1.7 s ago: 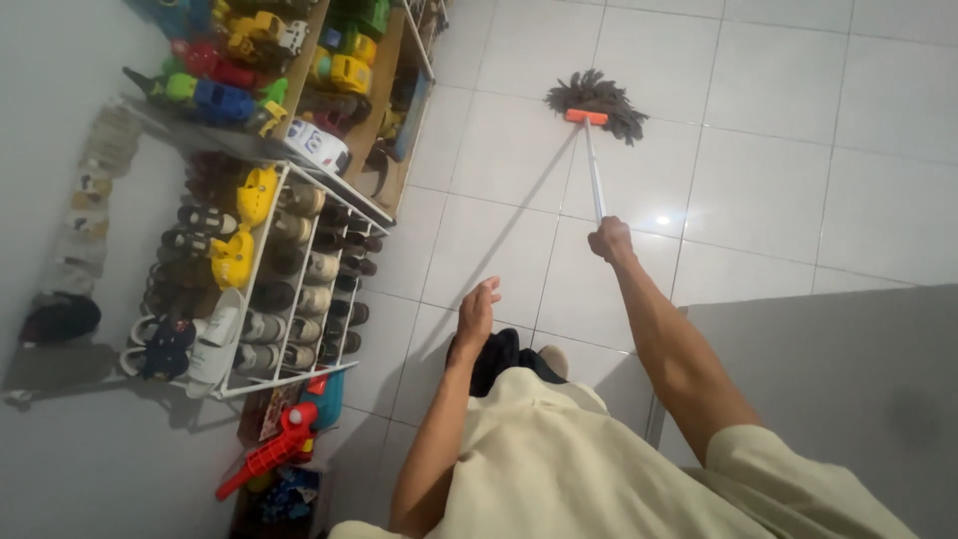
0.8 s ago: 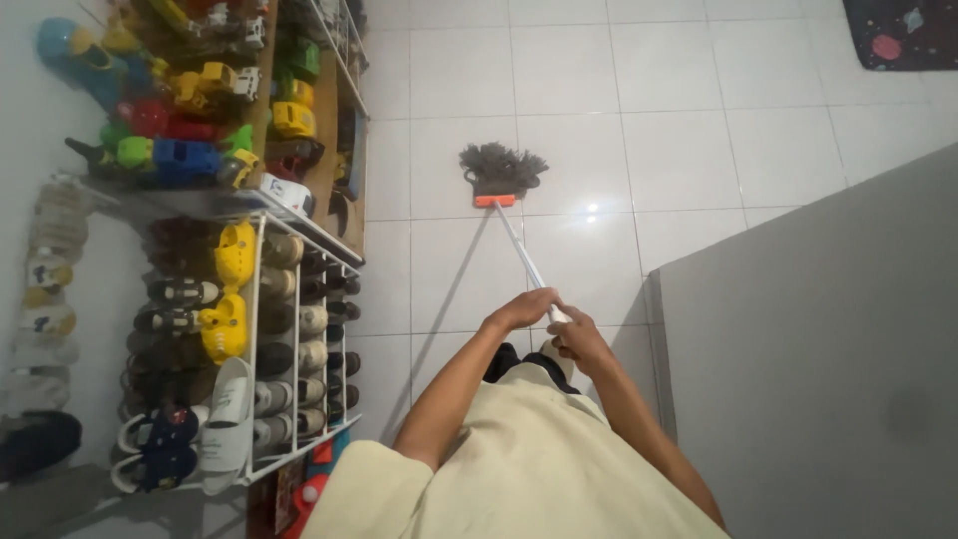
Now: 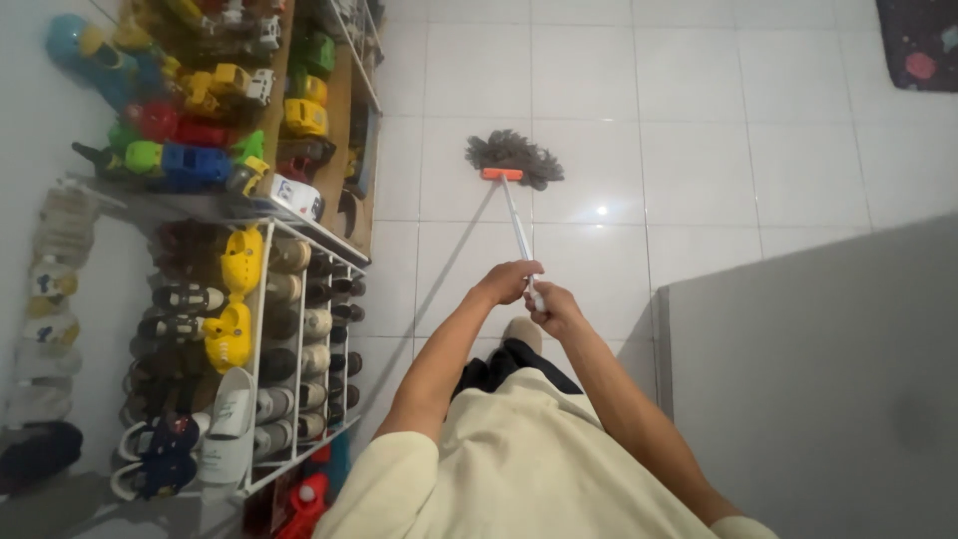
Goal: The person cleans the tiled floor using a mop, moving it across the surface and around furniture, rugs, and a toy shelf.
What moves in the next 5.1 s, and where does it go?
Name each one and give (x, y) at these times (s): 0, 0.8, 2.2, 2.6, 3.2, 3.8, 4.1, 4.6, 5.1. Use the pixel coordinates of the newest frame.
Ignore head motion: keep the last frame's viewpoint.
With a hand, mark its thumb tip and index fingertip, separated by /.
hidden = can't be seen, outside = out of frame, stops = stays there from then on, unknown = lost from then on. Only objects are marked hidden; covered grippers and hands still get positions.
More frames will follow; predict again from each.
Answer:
string mop with orange clamp and white handle: (503, 178) (522, 109) (439, 218) (445, 209) (463, 137) (445, 79) (437, 97) (386, 173) (357, 227)
left hand: (524, 280)/(540, 271) (542, 212)/(543, 216) (484, 333)/(500, 325) (506, 328)/(510, 320) (509, 271)/(518, 267) (431, 216)/(430, 208) (382, 220)/(386, 237) (353, 234)/(359, 228) (378, 270)/(377, 279)
right hand: (537, 283)/(532, 287) (550, 222)/(545, 225) (483, 348)/(495, 314) (502, 339)/(510, 318) (509, 278)/(511, 260) (482, 167)/(481, 149) (480, 214)/(490, 207) (453, 323)/(453, 289) (425, 412)/(434, 374)

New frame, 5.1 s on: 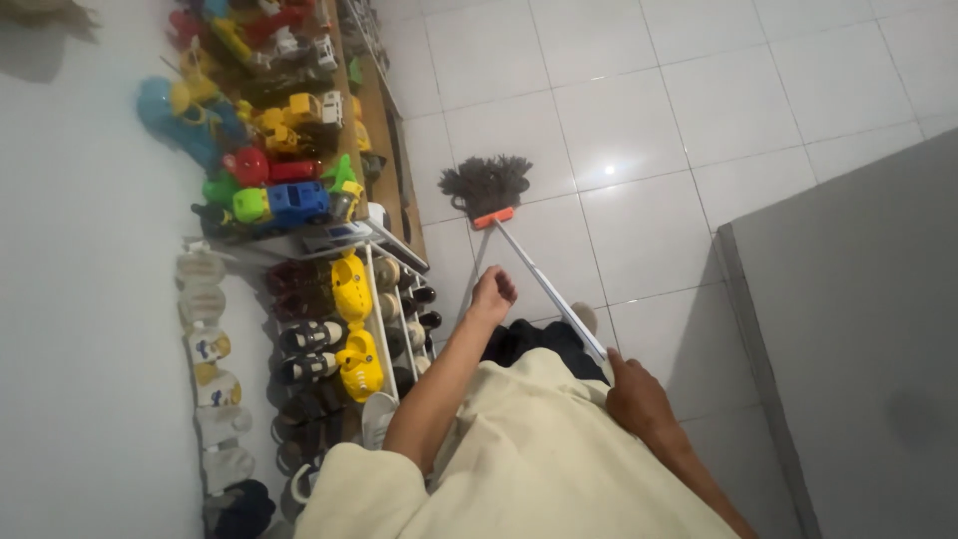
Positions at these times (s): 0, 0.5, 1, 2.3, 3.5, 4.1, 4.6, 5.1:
string mop with orange clamp and white handle: (495, 222) (491, 225) (464, 171) (425, 62) (453, 234) (438, 145) (459, 126) (498, 227)
left hand: (499, 264)/(501, 272) (496, 277)/(484, 284) (468, 243)/(457, 268) (453, 236)/(448, 243) (505, 332)/(503, 323) (506, 335)/(505, 326) (490, 377)/(486, 368) (572, 373)/(567, 363)
right hand: (622, 385)/(613, 347) (597, 357)/(595, 323) (576, 285)/(575, 265) (502, 173)/(506, 163) (582, 401)/(583, 369) (537, 285)/(543, 269) (518, 253)/(518, 237) (594, 383)/(593, 356)

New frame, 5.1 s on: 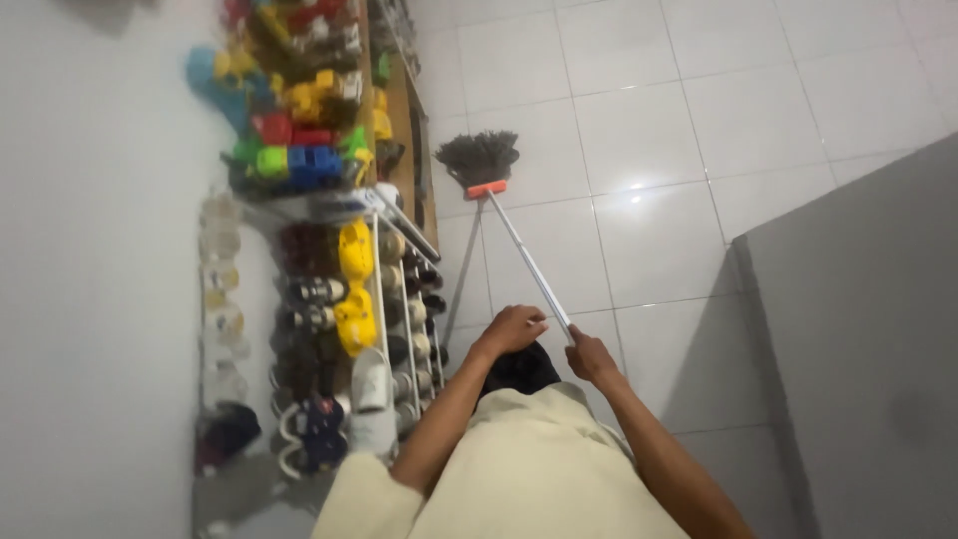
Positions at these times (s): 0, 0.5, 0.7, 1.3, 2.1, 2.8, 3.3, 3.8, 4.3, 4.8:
string mop with orange clamp and white handle: (489, 193) (508, 304) (511, 336) (479, 319) (430, 230) (467, 310) (475, 325) (447, 260) (456, 319) (477, 427)
left hand: (544, 327)/(541, 319) (600, 425)/(598, 418) (584, 444)/(582, 438) (526, 422)/(527, 415) (462, 430)/(467, 425) (510, 418)/(514, 403) (512, 426)/(517, 417) (490, 418)/(496, 411) (495, 473)/(500, 462) (569, 525)/(553, 486)
right hand: (570, 348)/(573, 323) (674, 482)/(661, 441) (697, 536)/(684, 488) (607, 532)/(612, 495) (509, 347)/(515, 332) (561, 508)/(569, 475) (557, 531)/(568, 506) (521, 398)/(526, 385) (544, 439)/(542, 424) outside

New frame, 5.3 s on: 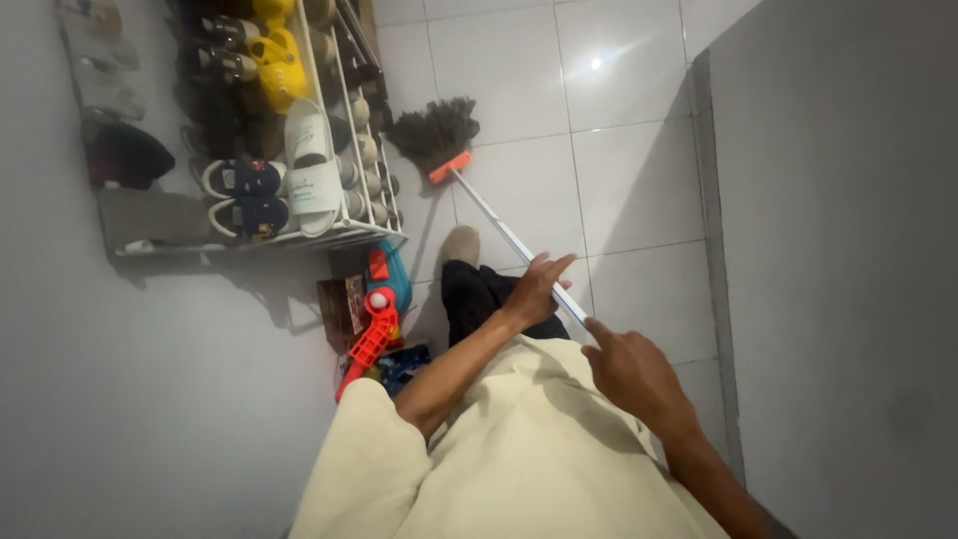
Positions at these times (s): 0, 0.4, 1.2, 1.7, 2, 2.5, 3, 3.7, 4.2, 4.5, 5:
string mop with orange clamp and white handle: (452, 171) (420, 105) outside (406, 24) (444, 111) (494, 190) (466, 125) outside outside (485, 75) (532, 162)
left hand: (560, 285)/(571, 257) (529, 239)/(545, 226) (463, 126)/(474, 104) (491, 181)/(493, 151) (540, 253)/(542, 220) (589, 325)/(588, 312) (550, 267)/(554, 253) (474, 168)/(451, 142) (481, 206)/(466, 193) (517, 230)/(506, 216) (557, 274)/(547, 259)
right hand: (585, 351)/(588, 321) (547, 275)/(551, 252) (471, 150)/(480, 133) (501, 199)/(508, 188) (549, 291)/(557, 273) (609, 391)/(620, 356) (559, 300)/(568, 277) (517, 128)/(520, 114) (556, 171)/(558, 159) (595, 262)/(597, 245) (626, 385)/(635, 357)

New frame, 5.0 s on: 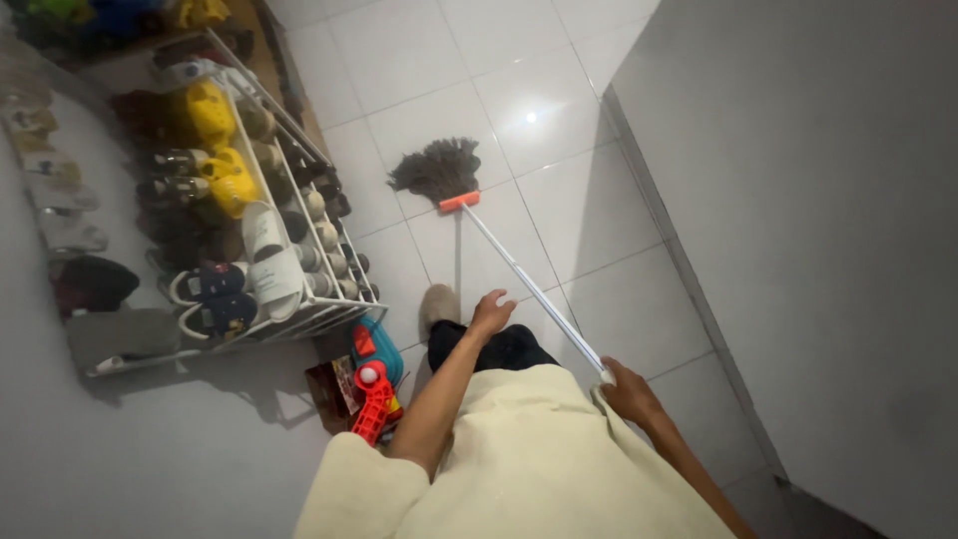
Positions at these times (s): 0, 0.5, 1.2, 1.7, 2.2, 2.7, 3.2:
string mop with orange clamp and white handle: (463, 205) (451, 187) (388, 76) (409, 92) (482, 187) (505, 211) (484, 159)
left hand: (515, 299)/(504, 289) (492, 288)/(483, 279) (431, 245)/(425, 241) (441, 256)/(433, 250) (505, 289)/(497, 279) (525, 298)/(517, 289) (493, 292)/(486, 286)
right hand: (602, 385)/(605, 357) (579, 334)/(587, 314) (492, 207)/(500, 194) (520, 211)/(525, 199) (614, 361)/(619, 345) (625, 416)/(631, 395) (586, 348)/(592, 331)

